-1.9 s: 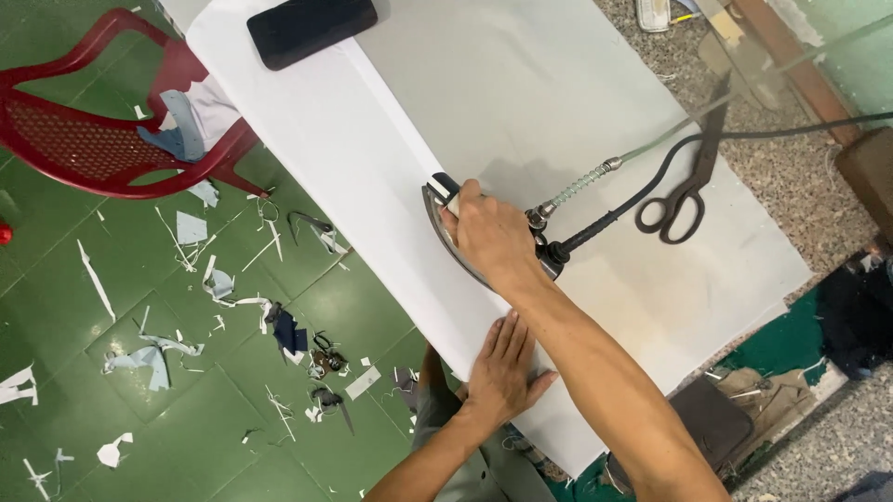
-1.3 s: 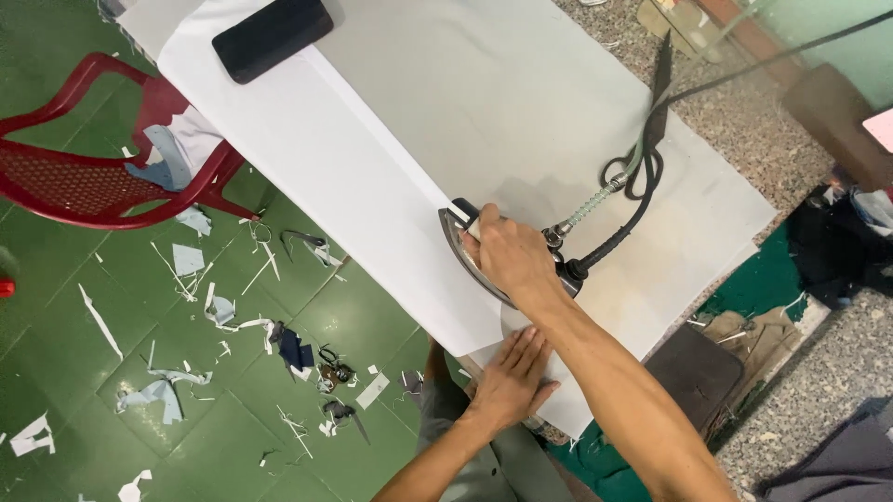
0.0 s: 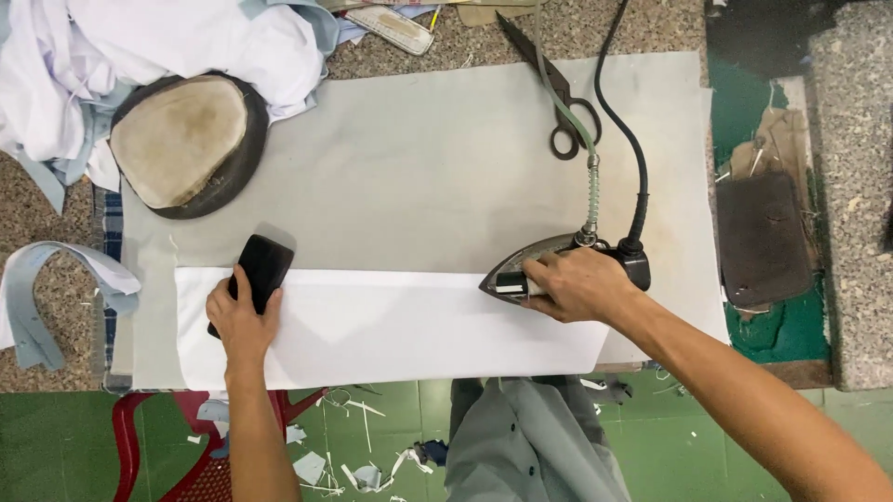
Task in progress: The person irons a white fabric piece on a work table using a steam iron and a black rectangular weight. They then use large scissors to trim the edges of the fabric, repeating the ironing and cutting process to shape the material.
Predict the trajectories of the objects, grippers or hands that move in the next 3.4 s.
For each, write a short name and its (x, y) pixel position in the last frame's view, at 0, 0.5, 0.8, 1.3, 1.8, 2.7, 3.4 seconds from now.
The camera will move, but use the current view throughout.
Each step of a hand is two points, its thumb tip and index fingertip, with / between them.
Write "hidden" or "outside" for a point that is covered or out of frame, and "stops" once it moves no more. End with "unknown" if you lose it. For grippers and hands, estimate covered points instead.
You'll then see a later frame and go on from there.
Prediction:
steam iron: (555, 275) (552, 272) (587, 278) (696, 299) (798, 251) stops
black rectangular weight: (251, 283) (399, 279) (446, 279) (530, 284) (537, 283) (523, 280) (325, 262)
left hand: (276, 289)/(238, 264) (403, 303)/(419, 255) (448, 304)/(469, 256) (532, 310)/(549, 262) (534, 304)/(555, 259) (531, 310)/(540, 281) (334, 290)/(332, 257)
right hand: (529, 303)/(540, 277) (529, 304)/(529, 275) (565, 296)/(564, 278) (688, 312)/(684, 289) (794, 232)/(817, 233) (637, 345)/(670, 324) (533, 369)/(554, 333)

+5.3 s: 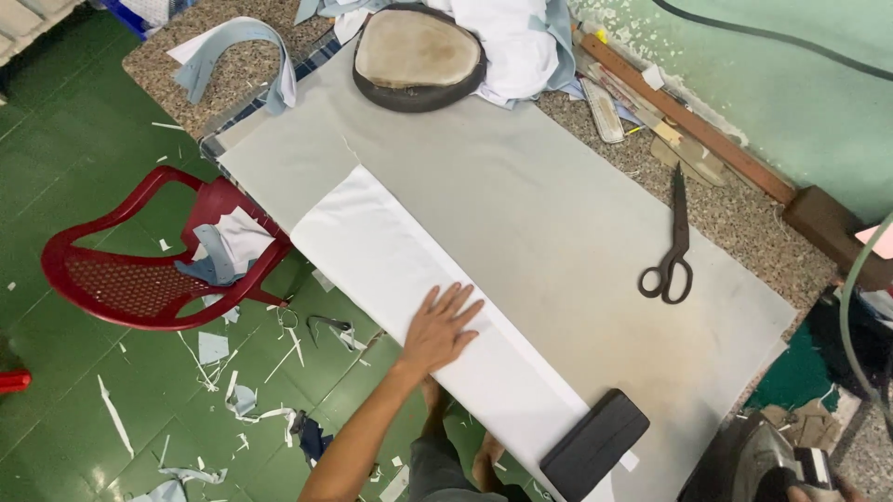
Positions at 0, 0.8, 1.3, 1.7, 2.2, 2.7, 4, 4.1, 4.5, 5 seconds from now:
steam iron: hidden (509, 341) (431, 244) (412, 220) (378, 181) (372, 181) (345, 157) (344, 156) (331, 147) (328, 142)
black rectangular weight: (594, 445) hidden hidden hidden hidden hidden (459, 293) (455, 286) (449, 282) (443, 278)
white fabric panel: (440, 335) (412, 298) stops
left hand: (481, 333)/(485, 304) (365, 212)/(371, 191) (360, 205)/(362, 183) (358, 201)/(361, 178) (338, 198)/(336, 175) (380, 275)/(385, 264) (441, 295)/(455, 252) (441, 286)/(446, 246) (435, 273)/(443, 243) (432, 265)/(429, 254)

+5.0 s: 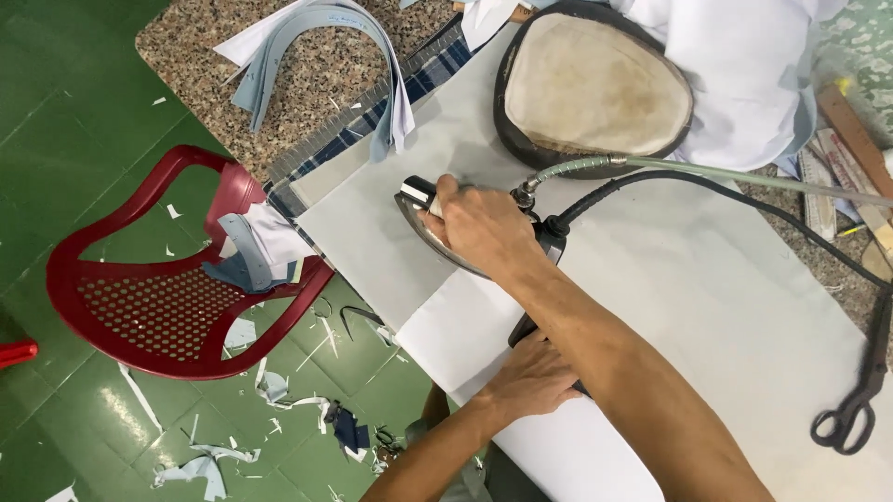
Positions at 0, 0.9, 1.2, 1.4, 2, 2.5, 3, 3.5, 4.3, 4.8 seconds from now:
steam iron: (467, 227) (706, 280) (708, 277) (720, 271) (496, 357) (469, 317) (441, 347) (423, 362) outside outside
black rectangular weight: (551, 351) (488, 249) (484, 234) (487, 222) (483, 214) (480, 217) (484, 216) (483, 214) (483, 223) (490, 285)
left hand: (585, 392)/(577, 373) (498, 272)/(497, 236) (465, 262)/(507, 239) (460, 254)/(511, 227) (465, 247)/(508, 224) (464, 256)/(508, 229) (464, 248)/(510, 227) (465, 242)/(512, 224) (475, 251)/(512, 221) (493, 294)/(493, 256)
right hand: (419, 215)/(456, 198) (671, 329)/(700, 278) (671, 321)/(697, 260) (648, 250)/(674, 228) (467, 340)/(503, 335) (447, 299)/(461, 323) (426, 314)/(439, 339) (410, 323)/(427, 350) outside (603, 465)/(638, 461)

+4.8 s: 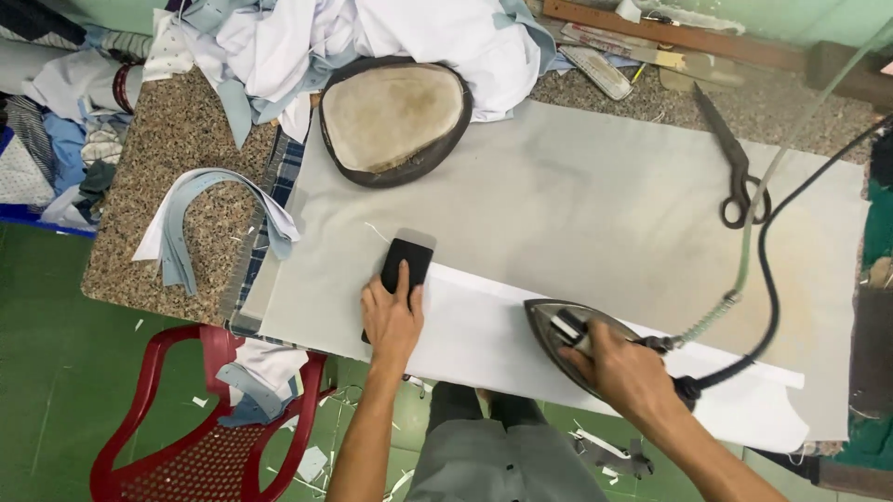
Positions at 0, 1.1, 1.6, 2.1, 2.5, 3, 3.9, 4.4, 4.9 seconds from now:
steam iron: (593, 351) (834, 459) outside stops
black rectangular weight: (399, 286) (536, 305) (692, 345) (463, 280) (372, 227) (332, 219) stops
white fabric panel: (600, 356) (600, 356) (600, 356) (600, 356) (600, 356) (609, 373) (596, 383) (739, 243) (628, 271)
left hand: (421, 291)/(404, 266) (543, 328)/(552, 295) (682, 367)/(713, 340) (459, 303)/(468, 265) (373, 255)/(365, 217) (433, 269)/(436, 252) (437, 321)/(424, 323) (431, 201)/(447, 200) (438, 362)/(430, 339)
right hand: (564, 353)/(591, 335) (815, 419)/(840, 435) outside (847, 368)/outside (719, 383)/(760, 370) (717, 393)/(752, 376) (756, 404)/(757, 402) outside (743, 339)/(744, 313)

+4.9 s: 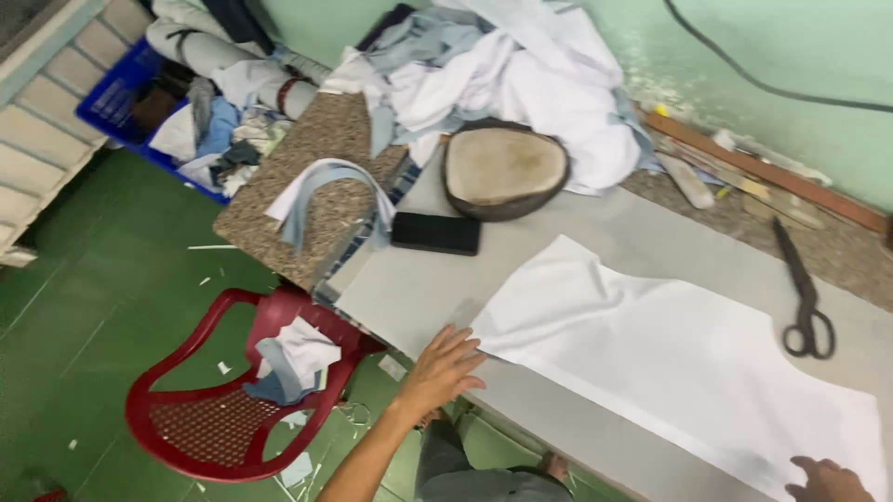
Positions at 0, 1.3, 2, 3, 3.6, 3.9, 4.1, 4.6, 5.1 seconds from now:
black rectangular weight: (434, 233) (434, 233) (434, 233) (434, 233) (401, 214) (382, 208) stops
white fabric panel: (677, 363) hidden (621, 334) (610, 370) (592, 376) (591, 368) (600, 360) (593, 352) (593, 352)
bunch of curved blue and white collar pieces: (328, 176) (255, 334) (300, 354) stops
left hand: (480, 380)/(480, 356) (240, 385)/(235, 390) (335, 367)/(321, 349) (445, 333)/(431, 298) (417, 239)/(398, 215) (509, 278)/(504, 250) (513, 258)/(501, 233) (494, 314)/(492, 279) (383, 237)/(360, 210)
right hand: (783, 478)/(789, 452) (278, 316)/(284, 312) (426, 416)/(430, 393) outside/(713, 473) (715, 444)/(750, 432) (728, 413)/(759, 416) (745, 408)/(776, 414) (661, 417)/(691, 404) (648, 437)/(678, 426)

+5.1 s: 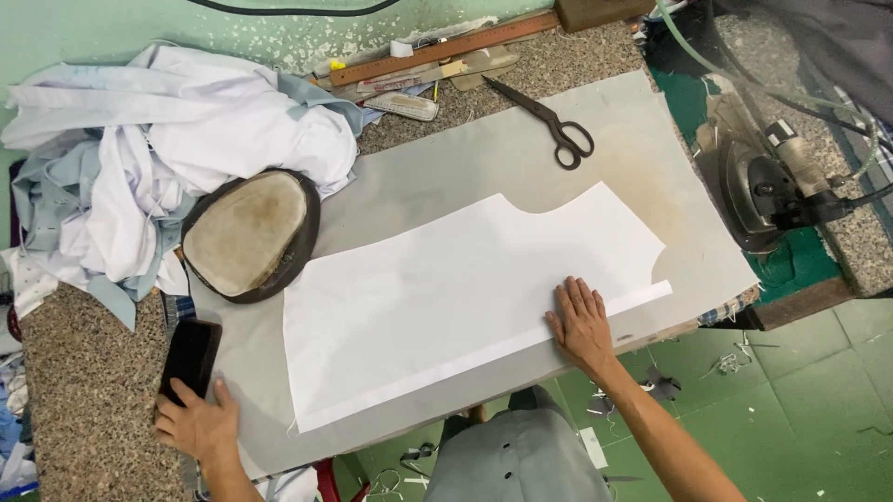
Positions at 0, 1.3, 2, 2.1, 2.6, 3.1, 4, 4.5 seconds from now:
steam iron: (770, 184) (767, 188) (550, 244) (498, 266) (378, 256) (486, 234) (667, 191) (677, 173)
black rectangular weight: (188, 368) (641, 263) (307, 347) (308, 351) (307, 355) (361, 311) (533, 264) (562, 257)
left hand: (216, 381)/(169, 383) (645, 286)/(643, 250) (326, 343)/(295, 340) (329, 348)/(299, 345) (325, 346)/(291, 344) (379, 322)/(363, 295) (560, 265)/(546, 235) (564, 149)/(550, 119)
right hand: (548, 315)/(558, 286) (770, 165)/(781, 157) (532, 249)/(545, 226) (483, 269)/(492, 248) (345, 242)/(373, 236) (465, 206)/(493, 213) (658, 163)/(682, 172) (667, 150)/(686, 139)

